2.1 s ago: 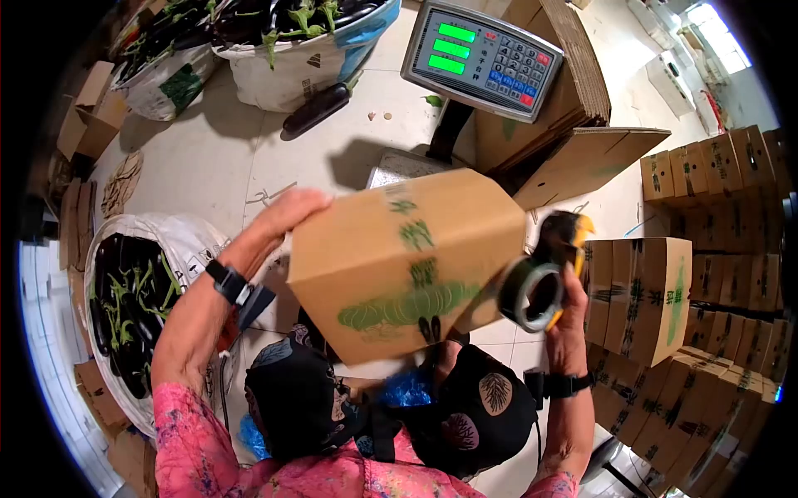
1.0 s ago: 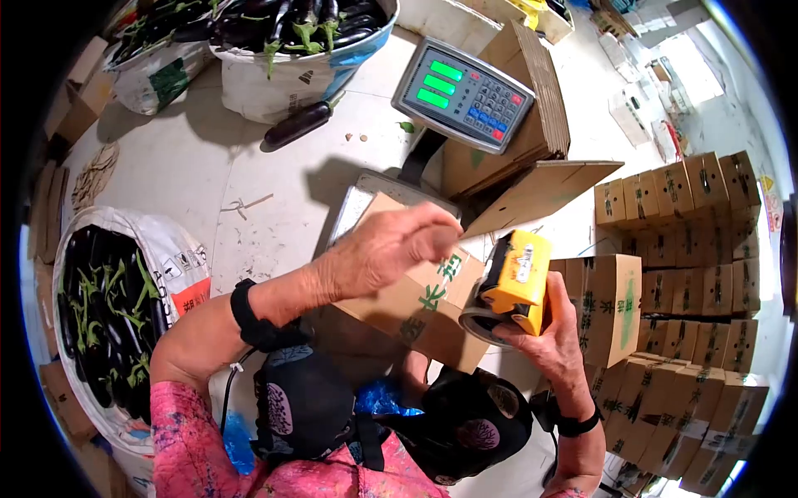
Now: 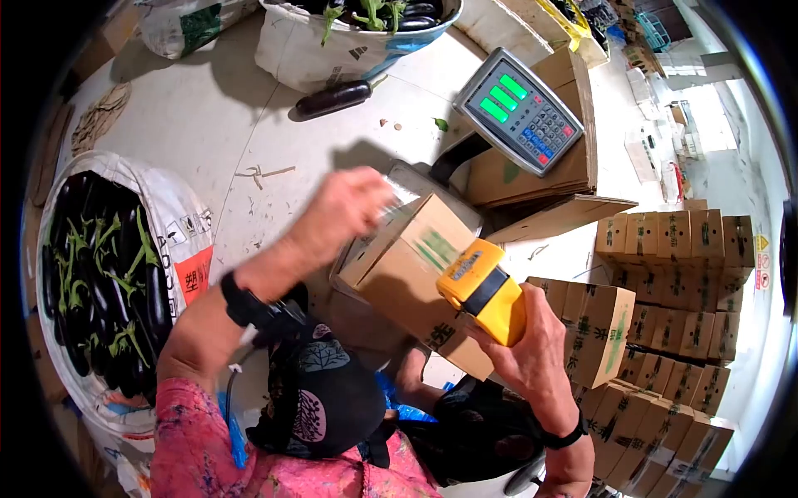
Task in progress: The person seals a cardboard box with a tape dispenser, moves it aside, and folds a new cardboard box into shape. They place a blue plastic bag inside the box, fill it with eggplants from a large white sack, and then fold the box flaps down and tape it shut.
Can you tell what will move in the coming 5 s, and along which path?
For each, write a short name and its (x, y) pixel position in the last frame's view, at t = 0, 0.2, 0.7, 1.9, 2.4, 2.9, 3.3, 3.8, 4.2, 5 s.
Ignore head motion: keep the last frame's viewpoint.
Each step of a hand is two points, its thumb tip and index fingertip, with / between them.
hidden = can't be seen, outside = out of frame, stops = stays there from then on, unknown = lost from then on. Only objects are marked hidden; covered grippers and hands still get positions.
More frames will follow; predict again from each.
filled cardboard box with green print: (418, 284) (418, 284) (418, 284) (421, 283) (416, 285) (438, 288) (454, 292) (450, 296) (471, 305) (487, 314)
yellow tape dispenser: (483, 294) (479, 296) (465, 281) (475, 287) (466, 282) (486, 309) (515, 356) (503, 350) (481, 347) (472, 350)
left hand: (395, 190)/(395, 202) (327, 166)/(324, 182) (330, 173)/(328, 190) (393, 208)/(397, 198) (441, 202)/(435, 188) (437, 219)/(440, 181) (436, 216)/(439, 182) (439, 211)/(447, 184) (486, 303)/(514, 266) (510, 327)/(533, 296)
right hand: (476, 328)/(513, 296) (479, 330)/(511, 297) (458, 308)/(495, 284) (456, 303)/(487, 273) (459, 303)/(488, 277) (504, 343)/(525, 309) (522, 374)/(543, 354) (505, 365)/(522, 349) (474, 358)/(496, 343) (475, 360)/(491, 349)

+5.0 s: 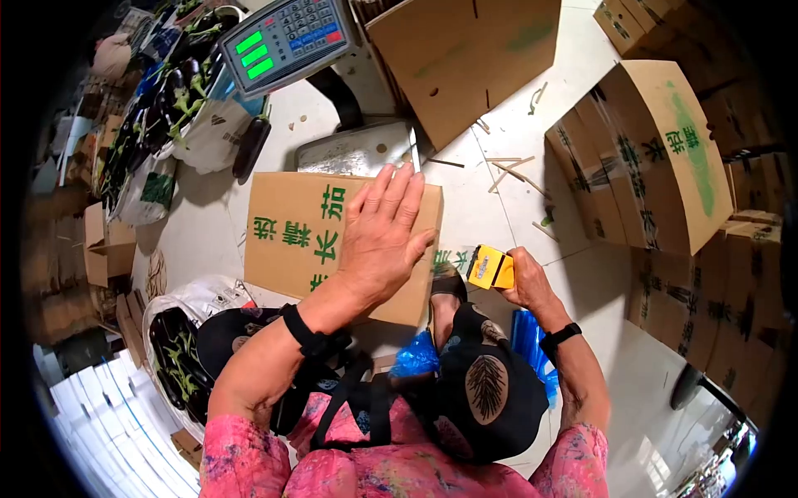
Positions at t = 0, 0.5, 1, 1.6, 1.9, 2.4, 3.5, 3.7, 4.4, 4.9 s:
filled cardboard box with green print: (339, 247) (349, 247) (351, 245) (346, 240) (344, 242) (347, 245) (692, 129) (728, 133) (729, 146) (719, 139)
yellow tape dispenser: (491, 269) (477, 267) (499, 271) (530, 264) stops
left hand: (427, 234)/(417, 175) (424, 231)/(420, 175) (421, 229)/(415, 176) (253, 184)/(272, 182) (238, 190)/(264, 179) (260, 236)/(287, 232) outside unknown
right hand: (498, 280)/(508, 257) (496, 284)/(503, 267) (496, 283)/(513, 263) (444, 192)/(441, 174) (446, 190)/(431, 189) (447, 208)/(433, 212) (705, 255)/(689, 239) (730, 260)/(728, 249) (722, 262)/(732, 259) (629, 289)/(632, 284)

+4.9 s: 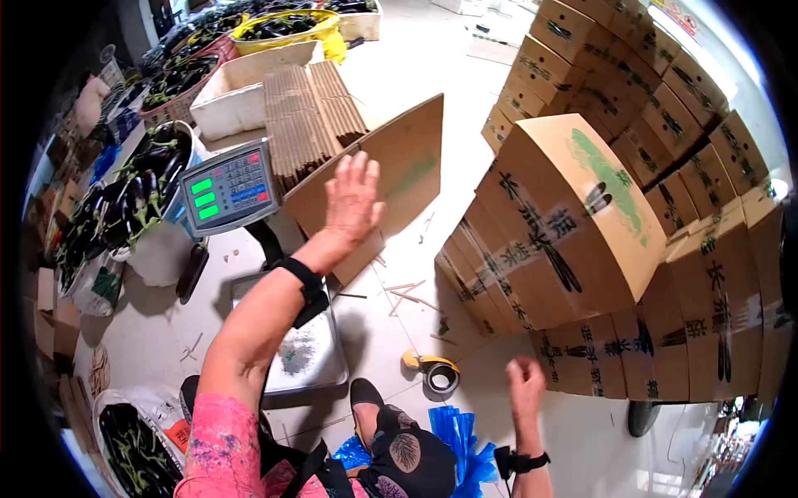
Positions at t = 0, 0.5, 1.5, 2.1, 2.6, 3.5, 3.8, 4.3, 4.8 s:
new foldable cardboard box: (380, 181) (367, 196) (143, 460) (229, 459) (248, 364) (258, 357) (254, 369) (244, 381) (230, 425)
left hand: (377, 206)/(373, 161) (338, 195)/(340, 173) (114, 376)/(110, 365) (191, 411)/(184, 402) (198, 368)/(188, 348) (201, 362)/(194, 338) (202, 374)/(201, 349) (208, 375)/(198, 357) (213, 394)/(215, 380)
right hand: (511, 365)/(515, 360) (401, 401)/(406, 395) (285, 425)/(277, 407) (320, 413)/(328, 405) (486, 263)/(485, 265) (506, 315)/(510, 317) (486, 290)/(488, 287) (528, 297)/(527, 292) (248, 442)/(270, 418)

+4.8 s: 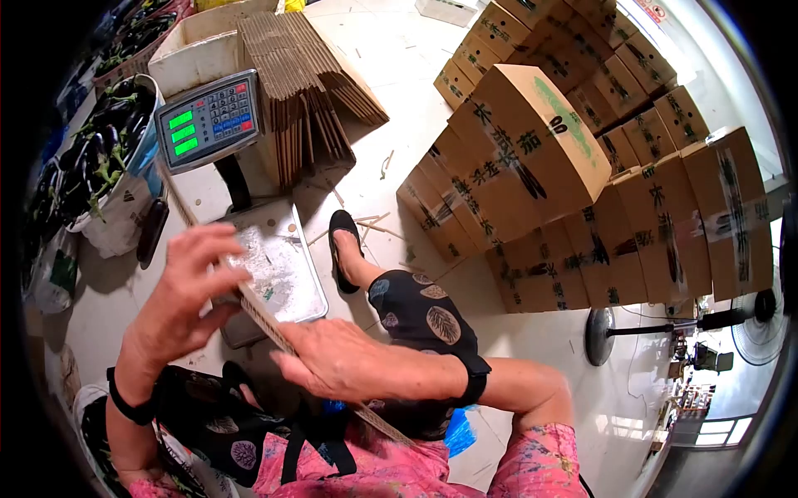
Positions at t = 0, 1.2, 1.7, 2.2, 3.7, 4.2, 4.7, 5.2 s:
new foldable cardboard box: (268, 324) (264, 305) (262, 308) (242, 323) (228, 312) (217, 293) (223, 302) (228, 303)
left hand: (229, 308)/(239, 281) (196, 200)/(179, 162) (193, 201)/(176, 162) (201, 207)/(171, 171) (185, 305)/(187, 276) (119, 273)/(113, 230) (132, 261)/(152, 250) (168, 247)/(173, 237)
right hand: (272, 362)/(285, 336) (498, 249)/(497, 245) (496, 230)/(508, 235) (347, 271)/(342, 228) (208, 293)/(186, 277) (216, 283)/(191, 275) (253, 349)/(249, 274) (253, 343)/(246, 271)

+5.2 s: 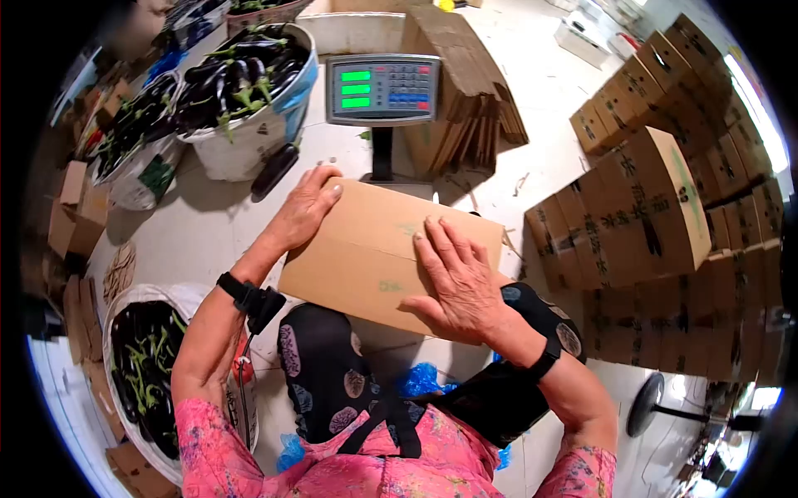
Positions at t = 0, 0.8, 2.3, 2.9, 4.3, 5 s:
yellow tape dispenser: hidden hidden (516, 306) (543, 268) (381, 215) (371, 215)
left hand: (336, 186)/(338, 179) (335, 187)/(334, 182) (339, 183)/(340, 180) (337, 181)/(336, 178) (291, 176)/(303, 171) (326, 193)/(345, 206)
right hand: (407, 303)/(426, 235) (503, 210)/(501, 237) (522, 319)/(531, 306) (539, 285)/(546, 273) (412, 259)/(425, 195) (407, 259)/(419, 194)

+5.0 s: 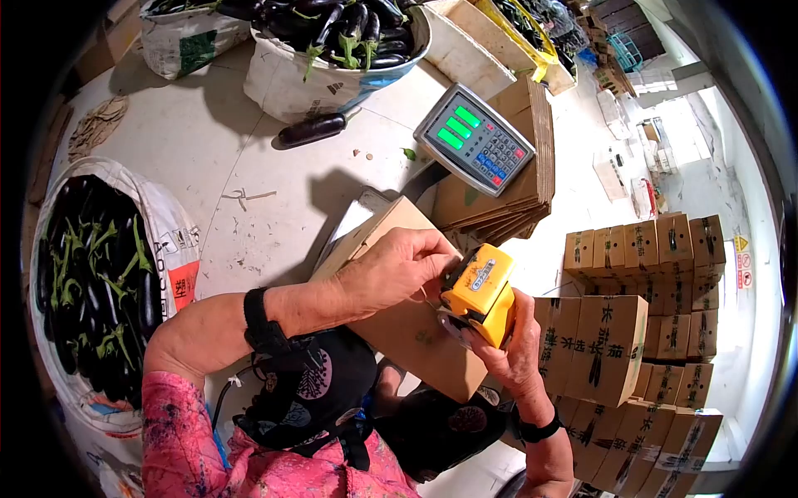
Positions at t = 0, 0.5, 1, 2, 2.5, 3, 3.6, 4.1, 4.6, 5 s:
yellow tape dispenser: (476, 295) (460, 292) (449, 293) (446, 291) (447, 289) (456, 300) (504, 375) (474, 373) (476, 388) (478, 381)
new foldable cardboard box: (405, 311) (405, 311) (405, 311) (405, 311) (389, 285) (439, 312) (495, 342) (508, 346) (510, 354) (509, 353)
left hand: (455, 255)/(458, 273) (376, 202)/(370, 212) (303, 183)/(293, 199) (345, 207)/(351, 198) (364, 198)/(373, 205) (416, 226)/(423, 198) (422, 224)/(422, 193) (428, 222)/(433, 198) stops
right hand: (466, 334)/(502, 288) (457, 336)/(490, 288) (453, 332)/(482, 289) (446, 324)/(474, 288) (453, 320)/(478, 287) (468, 338)/(494, 308) (506, 397)/(525, 373) (467, 386)/(489, 370) (469, 402)/(491, 388) (483, 400)/(498, 389)

